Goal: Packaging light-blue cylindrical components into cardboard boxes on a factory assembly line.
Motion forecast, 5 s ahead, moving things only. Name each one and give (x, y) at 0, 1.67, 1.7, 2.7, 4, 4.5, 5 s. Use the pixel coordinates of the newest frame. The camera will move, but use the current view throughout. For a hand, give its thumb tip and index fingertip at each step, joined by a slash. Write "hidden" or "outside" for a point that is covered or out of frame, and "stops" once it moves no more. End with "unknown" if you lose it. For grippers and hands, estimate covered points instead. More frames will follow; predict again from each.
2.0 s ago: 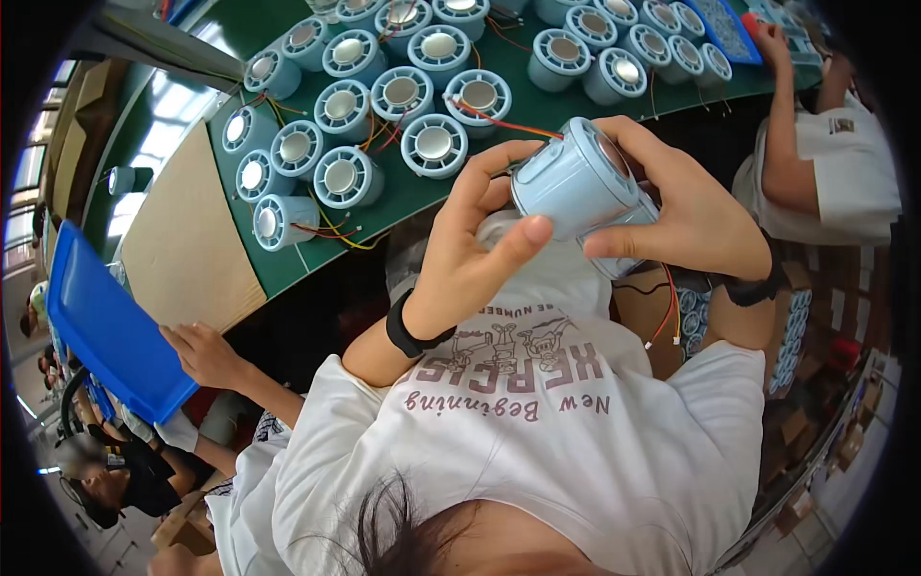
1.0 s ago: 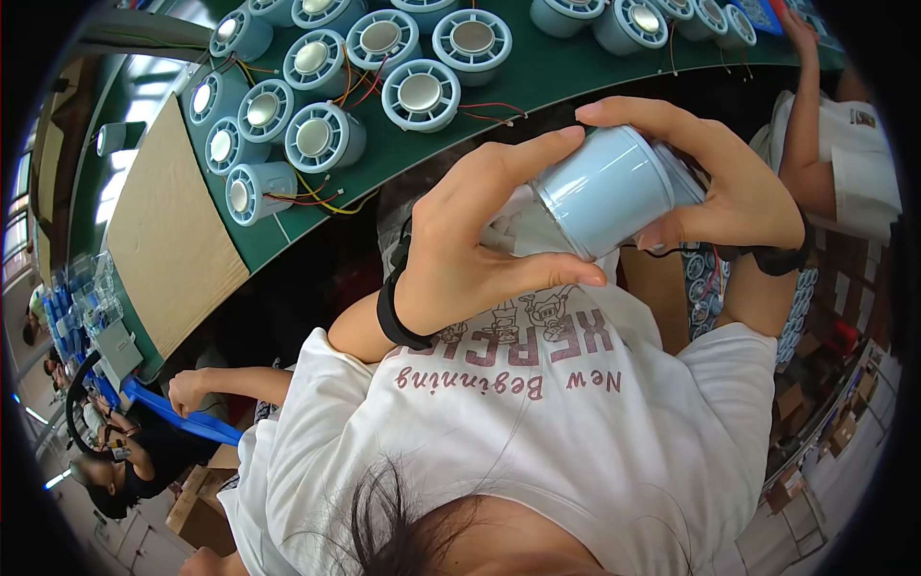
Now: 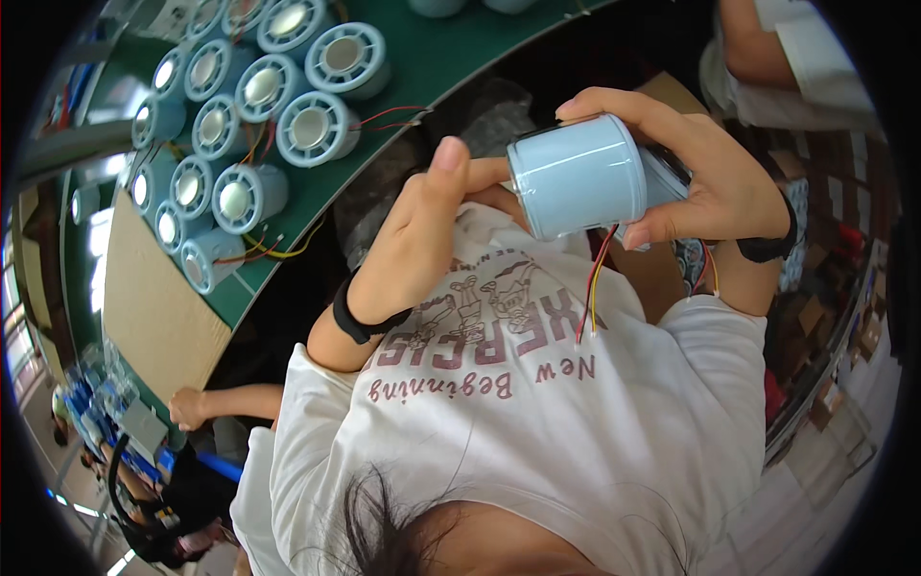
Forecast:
light-blue cylindrical component with wires: (576, 177) (586, 155) (578, 146) (682, 166) hidden hidden hidden
light-blue cylindrical component with wires: hidden hidden hidden hidden (144, 26) hidden (680, 3)
left hand: (438, 139)/(530, 177) (577, 220)/(543, 143) (575, 227)/(532, 136) (515, 125)/(465, 29) (394, 221)/(407, 179) (420, 232)/(438, 191) (564, 224)/(587, 138)
right hand: (628, 260)/(566, 111) (760, 210)/outside (772, 190)/outside (676, 178)/(691, 148) unknown

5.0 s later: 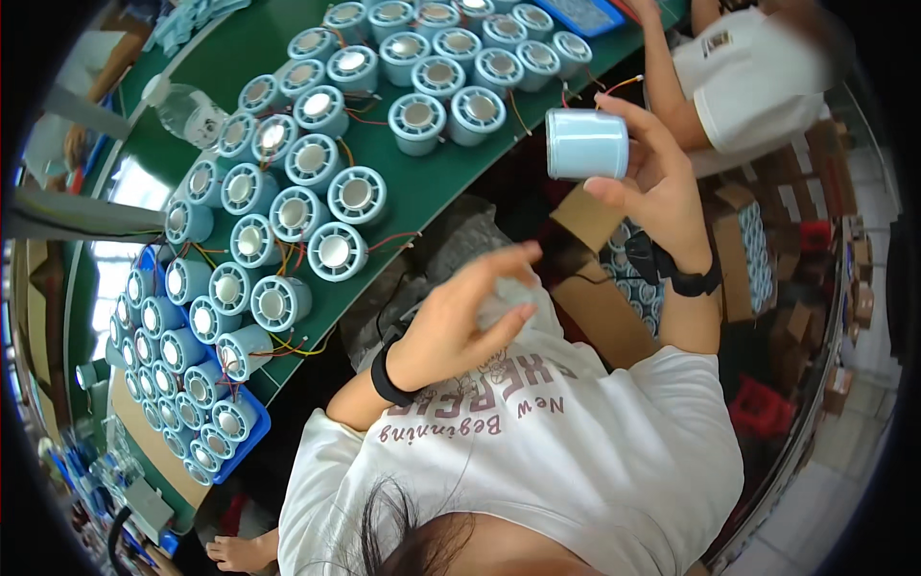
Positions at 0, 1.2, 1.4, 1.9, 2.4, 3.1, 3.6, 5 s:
light-blue cylindrical component with wires: (586, 144) (650, 250) (632, 252) hidden hidden hidden hidden hidden
left hand: (529, 313)/(537, 253) (549, 248)/(543, 227) (547, 250)/(546, 226) (521, 263)/(532, 254) (381, 318)/(391, 293) (532, 368)/(523, 344) (492, 311)/(500, 271) (426, 319)/(442, 300)
right hand: (587, 192)/(599, 104) (643, 257)/(660, 236) (622, 260)/(647, 238) (603, 221)/(607, 201) (334, 117)/(304, 90) (470, 223)/(485, 199) outside (367, 3)/outside

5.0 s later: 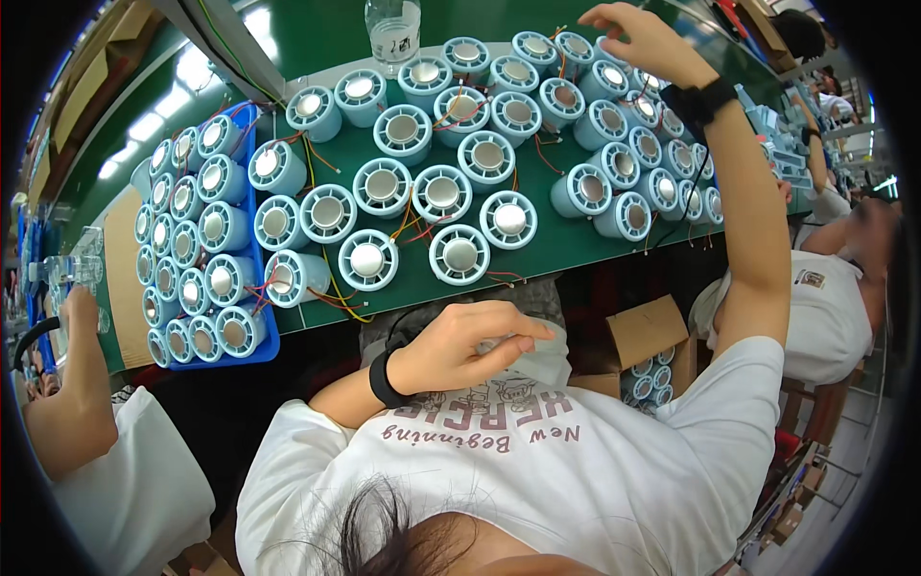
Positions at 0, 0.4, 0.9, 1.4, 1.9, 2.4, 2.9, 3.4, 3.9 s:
light-blue cylindrical component with wires: (560, 104) (555, 103) (582, 126) (576, 289) (604, 302) (678, 385) hidden hidden hidden
left hand: (520, 344)/(544, 336) (519, 348)/(543, 342) (523, 331)/(522, 257) (556, 339)/(552, 257) (575, 347)/(591, 279) (587, 317)/(609, 268) (583, 331)/(611, 316) (536, 331)/(555, 316) (467, 299)/(480, 275)
right hand: (602, 53)/(583, 12) (564, 124)/(544, 78) (608, 170)/(588, 89) (641, 292)/(593, 241) (633, 330)/(606, 255) (670, 397)/(690, 370) (639, 401)/(671, 383) (532, 148)/(507, 122) (512, 249)/(470, 204)

